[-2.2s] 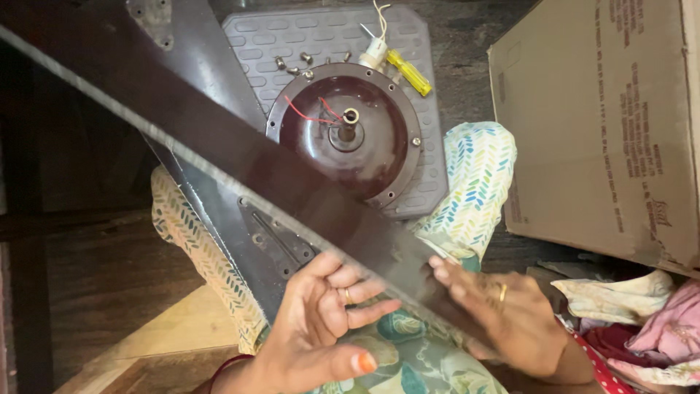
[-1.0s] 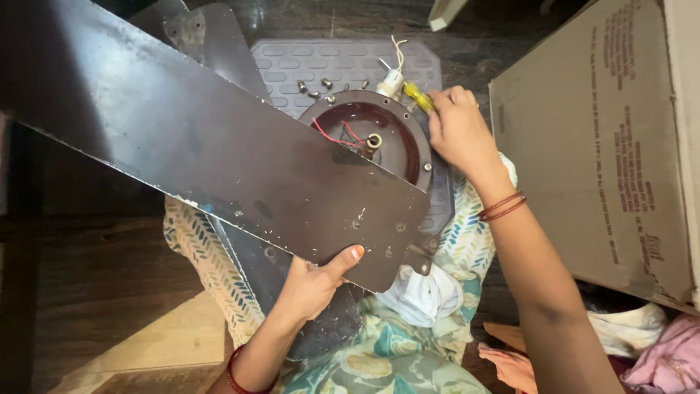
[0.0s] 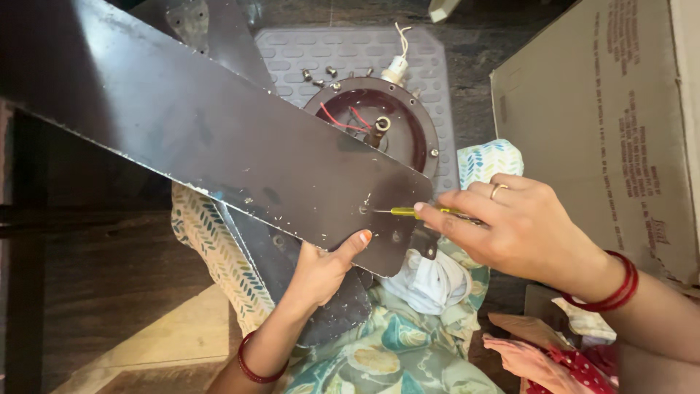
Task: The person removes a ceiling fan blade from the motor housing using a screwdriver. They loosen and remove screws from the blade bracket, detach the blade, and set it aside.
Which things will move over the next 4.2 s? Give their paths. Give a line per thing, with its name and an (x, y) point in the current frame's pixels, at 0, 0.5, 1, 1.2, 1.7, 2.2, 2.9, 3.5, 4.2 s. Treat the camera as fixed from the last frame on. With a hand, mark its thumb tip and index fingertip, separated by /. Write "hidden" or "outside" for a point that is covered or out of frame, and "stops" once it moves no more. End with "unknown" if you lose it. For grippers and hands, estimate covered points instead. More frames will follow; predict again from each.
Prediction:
brown ceiling fan blade: (217, 134) (214, 135) (214, 136) (215, 135) (217, 135) (220, 133) (224, 130) (230, 127) (237, 128)
yellow-handled screwdriver: (427, 212) (403, 212) (397, 223) (397, 224) (392, 222) (401, 220) (389, 219) (407, 220) (392, 217)
right hand: (454, 228)/(422, 209) (438, 230)/(405, 212) (440, 240)/(401, 210) (435, 244)/(400, 207) (436, 236)/(400, 206) (414, 237)/(422, 222) (436, 229)/(397, 203) (433, 244)/(416, 216) (438, 231)/(397, 204)

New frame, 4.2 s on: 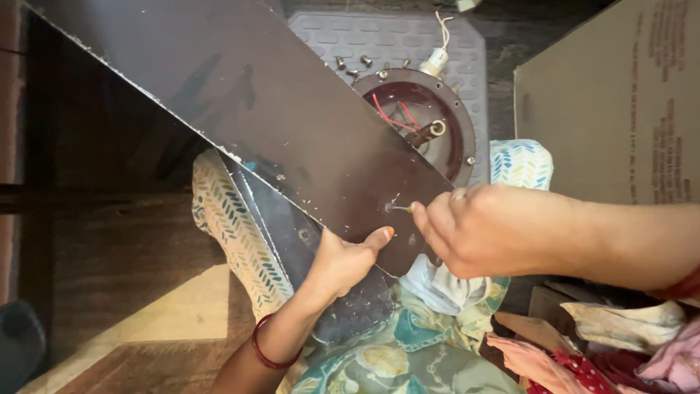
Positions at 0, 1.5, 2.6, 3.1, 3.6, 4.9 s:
brown ceiling fan blade: (255, 109) (263, 113) (270, 112) (265, 104) (276, 109) (283, 112)
yellow-handled screwdriver: (421, 211) (437, 213) (427, 204) (428, 214) (430, 205) (428, 215)
right hand: (462, 228)/(420, 198) (454, 236)/(439, 210) (465, 212)/(427, 191) (454, 239)/(441, 210) (479, 226)/(438, 197) (467, 229)/(421, 209)

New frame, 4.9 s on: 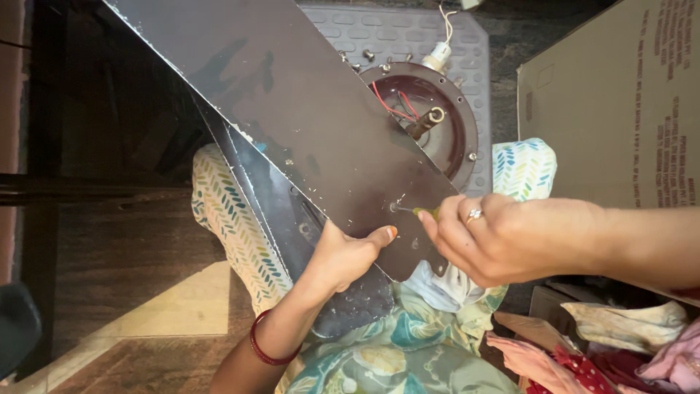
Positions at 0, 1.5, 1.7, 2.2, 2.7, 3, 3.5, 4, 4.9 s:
brown ceiling fan blade: (285, 109) (296, 111) (300, 111) (307, 113) (308, 115) (306, 117) (312, 115) stops
right hand: (470, 228)/(423, 206) (468, 239)/(424, 202) (467, 237)/(438, 205) (453, 236)/(452, 219) (483, 232)/(422, 208) (480, 226)/(422, 208) (473, 240)/(414, 212) (430, 221)/(420, 219) (471, 226)/(417, 212)

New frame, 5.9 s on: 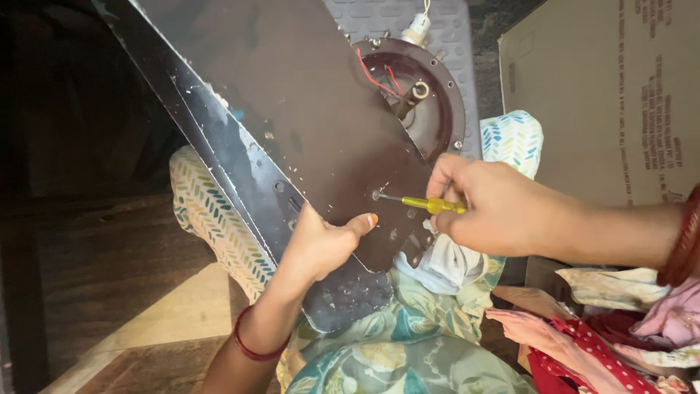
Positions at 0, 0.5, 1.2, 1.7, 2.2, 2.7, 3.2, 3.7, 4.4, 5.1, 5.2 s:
brown ceiling fan blade: (295, 104) (299, 108) (305, 107) (310, 107) (314, 112) (313, 113) (303, 110) (306, 111) (313, 110) (302, 112) (302, 111)
yellow-handled screwdriver: (427, 204) (425, 199) (415, 206) (440, 204) (438, 236) (429, 239) (427, 235) (421, 235) (424, 236) (440, 226) (440, 224)
left hand: (374, 216)/(365, 187) (374, 217)/(367, 184) (372, 216)/(369, 198) (370, 213)/(361, 183) (367, 210)/(354, 171) (370, 210)/(357, 171) (375, 205)/(360, 176) (372, 202)/(351, 171) (367, 201)/(357, 179) (359, 211)/(349, 180) (360, 211)/(349, 183)
right hand: (434, 223)/(440, 205) (483, 221)/(420, 195) (420, 214)/(405, 203) (442, 222)/(418, 204) (491, 274)/(425, 236) (468, 262)/(414, 235) (466, 259)/(420, 233) (445, 253)/(416, 229) (428, 231)/(418, 237) (464, 244)/(435, 225) (466, 242)/(435, 224)

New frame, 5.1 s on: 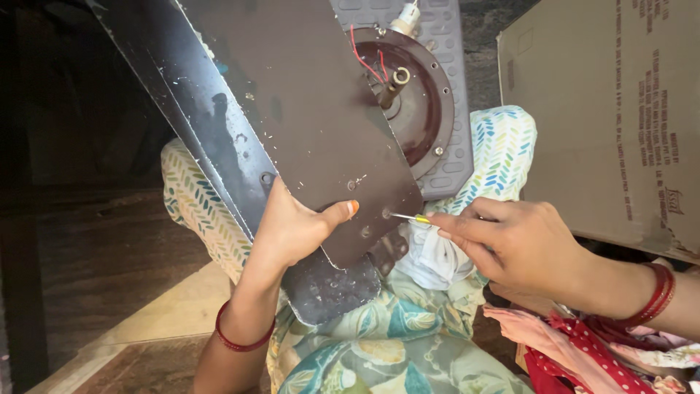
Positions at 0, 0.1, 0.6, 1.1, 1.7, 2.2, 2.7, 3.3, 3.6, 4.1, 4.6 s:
brown ceiling fan blade: (297, 104) (298, 104) (296, 102) (301, 106) (300, 105) (296, 100) (293, 99) (294, 102) (300, 101) (286, 94) (296, 100)
yellow-handled screwdriver: (435, 222) (436, 221) (442, 217) (447, 217) (438, 213) (430, 217) (429, 209) (434, 214) (427, 212) (433, 214) (439, 214)
left hand: (355, 206)/(344, 175) (355, 207)/(345, 178) (358, 199)/(346, 170) (360, 203)/(346, 174) (359, 203)/(345, 178) (348, 185)/(342, 171) (357, 188)/(350, 176) stops
right hand: (460, 242)/(430, 221) (461, 239)/(431, 221) (484, 253)/(428, 209) (488, 239)/(429, 211) (477, 238)/(425, 208) (468, 249)/(417, 209) (427, 210)/(426, 201) (467, 217)/(429, 198) (467, 237)/(422, 205) (434, 216)/(433, 220) (465, 238)/(447, 213)

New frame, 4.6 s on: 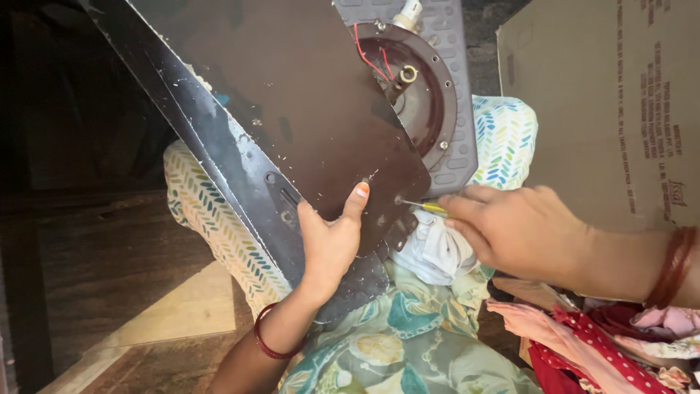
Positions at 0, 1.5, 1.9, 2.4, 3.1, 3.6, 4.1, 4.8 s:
brown ceiling fan blade: (293, 98) (280, 96) (268, 95) (270, 96) (281, 95) (270, 94) stops
right hand: (466, 232)/(448, 208) (477, 210)/(437, 189) (479, 237)/(442, 201) (457, 211)/(453, 207) (480, 212)/(435, 194) (435, 204)/(435, 215) (445, 214)/(443, 201) (472, 209)/(416, 192)

